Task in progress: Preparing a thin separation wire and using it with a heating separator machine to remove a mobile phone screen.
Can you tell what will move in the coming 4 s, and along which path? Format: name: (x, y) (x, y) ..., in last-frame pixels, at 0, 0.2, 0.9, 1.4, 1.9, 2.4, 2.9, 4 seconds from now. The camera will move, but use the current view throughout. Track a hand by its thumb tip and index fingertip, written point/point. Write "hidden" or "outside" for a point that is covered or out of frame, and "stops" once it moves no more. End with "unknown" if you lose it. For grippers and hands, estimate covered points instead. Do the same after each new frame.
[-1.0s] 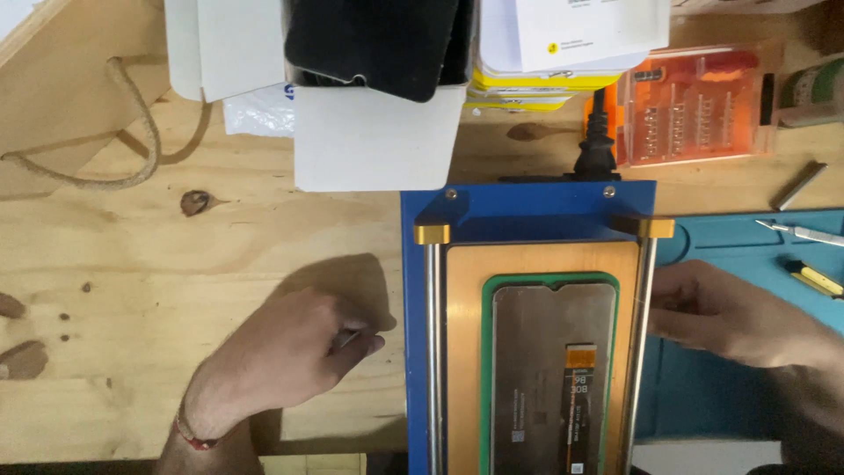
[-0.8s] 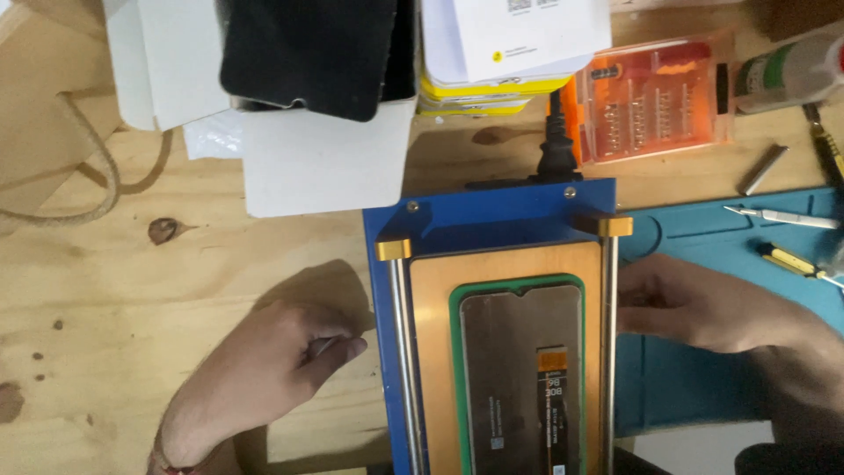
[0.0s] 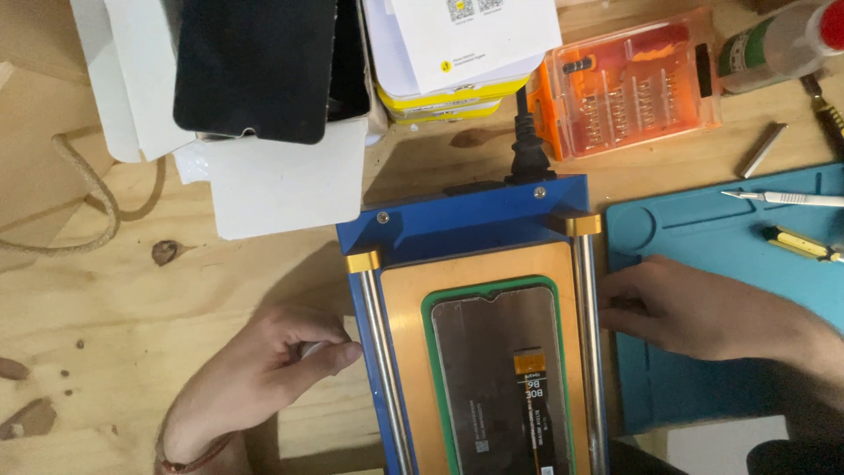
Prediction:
small white spool of separation wire: (313, 348) (311, 349) (318, 352) (308, 337) (294, 333) (286, 393) hidden hidden
left hand: (361, 348)/(296, 373) (361, 349)/(312, 377) (357, 347)/(321, 374) (352, 325)/(303, 360) (335, 319)/(317, 352) (305, 375)/(317, 399) (297, 402)/(303, 429) (290, 422)/(298, 442)
right hand: (593, 318)/(627, 337) (588, 307)/(591, 323) (604, 303)/(603, 324) (599, 314)/(612, 337) (596, 327)/(607, 337) (634, 291)/(630, 306) (610, 283)/(605, 302) (609, 308)/(607, 303)

